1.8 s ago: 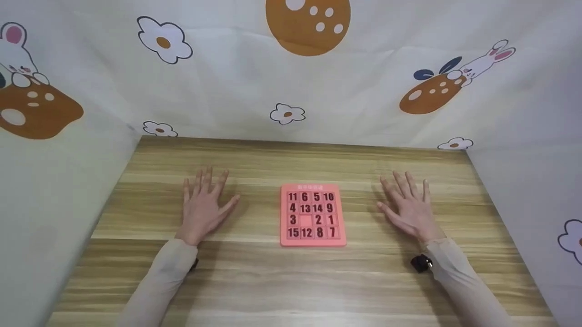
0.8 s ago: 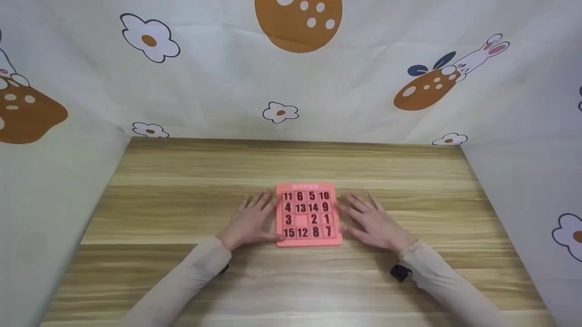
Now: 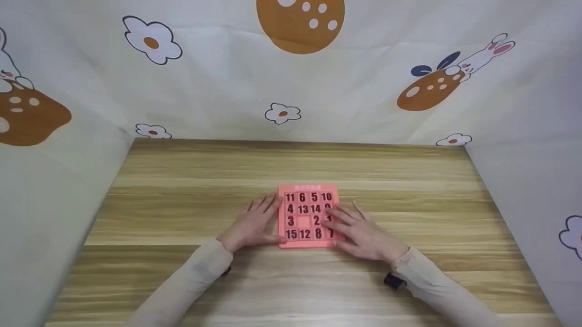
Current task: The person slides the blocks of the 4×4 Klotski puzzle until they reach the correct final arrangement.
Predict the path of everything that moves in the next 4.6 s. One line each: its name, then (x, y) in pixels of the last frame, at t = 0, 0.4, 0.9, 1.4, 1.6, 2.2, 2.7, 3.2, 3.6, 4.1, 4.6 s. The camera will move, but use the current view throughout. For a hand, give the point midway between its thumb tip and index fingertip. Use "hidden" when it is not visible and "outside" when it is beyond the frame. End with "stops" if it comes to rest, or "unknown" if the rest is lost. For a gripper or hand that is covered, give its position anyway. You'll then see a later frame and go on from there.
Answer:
pink number 2 tile: (316, 221) (316, 221) (316, 220) (312, 221) (304, 221) stops
pink number 9 tile: (327, 207) (327, 207) (327, 207) (327, 207) (327, 207) (327, 207) (327, 207) (328, 210) (329, 211) (329, 217) (330, 220)
right hand: (323, 235) (326, 232) (318, 233) (317, 235) (311, 235) (322, 232) (330, 223) (329, 220) (325, 229) (330, 226) (318, 222)

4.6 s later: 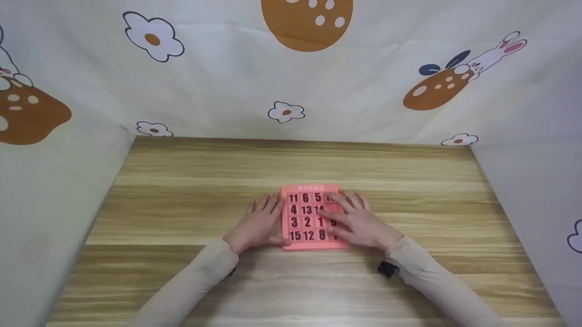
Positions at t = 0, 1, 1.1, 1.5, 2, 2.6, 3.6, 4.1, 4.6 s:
pink number 1 tile: (321, 222) (321, 222) (321, 222) (321, 222) (321, 222) (321, 222) (321, 222) (306, 208) (306, 210)
pink number 2 tile: (307, 222) (307, 222) (307, 222) (321, 221) (321, 221) (321, 222) (321, 222) (321, 222) (319, 208)
pink number 3 tile: (294, 223) (294, 223) (294, 223) (294, 223) (295, 222) (310, 219) stops
pink number 4 tile: (294, 210) (294, 210) (294, 210) (294, 210) (294, 210) (294, 209) (295, 222) stops
pink number 13 tile: (306, 210) (306, 210) (306, 210) (306, 210) (306, 210) (306, 210) (293, 209) (293, 214) (293, 214)
pink number 14 tile: (319, 210) (331, 208) stops
right hand: (321, 222) (314, 229) (312, 233) (320, 231) (298, 232) (299, 220) (298, 219) (310, 217) (317, 221)

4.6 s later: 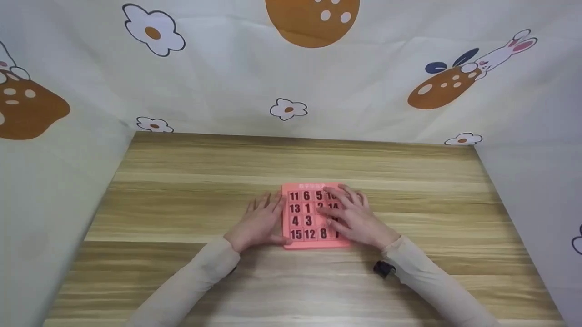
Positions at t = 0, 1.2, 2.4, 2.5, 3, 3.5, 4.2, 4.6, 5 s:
pink number 1 tile: (307, 208) (307, 208) (307, 208) (307, 208) (307, 208) (307, 208) (308, 208) (307, 196) (307, 196)
pink number 4 tile: (296, 221) (309, 220) stops
pink number 6 tile: (306, 195) (306, 195) (306, 195) (306, 195) (306, 196) (306, 196) (294, 196) stops
pink number 11 tile: (295, 196) (295, 196) (295, 196) (295, 196) (294, 196) (295, 209) (295, 209) (295, 209) (302, 209)
right hand: (318, 220) (308, 229) (298, 212) (297, 210) (296, 207) (305, 205) (305, 215) (305, 209) (301, 216)

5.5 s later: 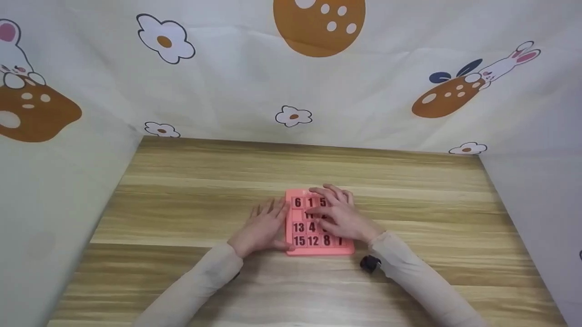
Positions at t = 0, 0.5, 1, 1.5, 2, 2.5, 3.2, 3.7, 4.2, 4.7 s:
pink number 1 tile: (310, 203) (310, 203) (310, 203) (310, 203) (298, 203) stops
pink number 2 tile: (324, 214) (324, 214) (324, 214) (324, 214) (324, 214) (324, 214) (322, 202) stops
pink number 5 tile: (323, 203) (323, 203) (323, 203) (323, 203) (323, 203) (322, 202) (309, 204) stops
pink number 6 tile: (297, 203) (298, 203) (297, 202) (298, 214) stops
right hand: (308, 219) (299, 210) (301, 216) (303, 220) (301, 214) (322, 209) (323, 214) (322, 222) (318, 220) (311, 223)

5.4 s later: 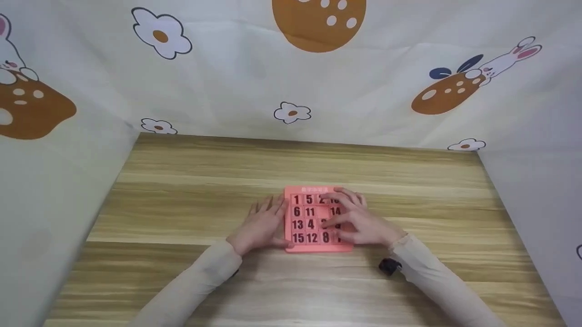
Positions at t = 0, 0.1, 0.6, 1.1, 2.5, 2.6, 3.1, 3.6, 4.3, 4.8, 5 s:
pink number 2 tile: (321, 199) (321, 199) (321, 199) (321, 199) (309, 199) stops
pink number 3 tile: (324, 223) (324, 223) (323, 211) (323, 211) (323, 211) (323, 211) (322, 200) stops
pink number 4 tile: (310, 223) (310, 223) (311, 224) (324, 223) stops
pink number 11 tile: (310, 212) (310, 212) (310, 212) (310, 212) (311, 224) stops
right hand: (323, 230) (326, 231) (313, 233) (312, 222) (310, 212) (311, 212) (323, 213) (340, 214) stops

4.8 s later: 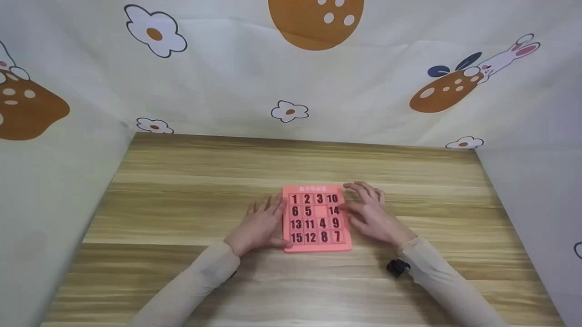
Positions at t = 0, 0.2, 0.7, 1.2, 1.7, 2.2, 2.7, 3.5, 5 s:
pink number 4 tile: (323, 223) (323, 223) (323, 223) (323, 223) (323, 223) (322, 223) (322, 222) (321, 211) (321, 211)
right hand: (340, 215) (338, 215) (313, 221) (294, 222) (317, 220) (321, 230) (324, 233) (316, 226) (313, 215)

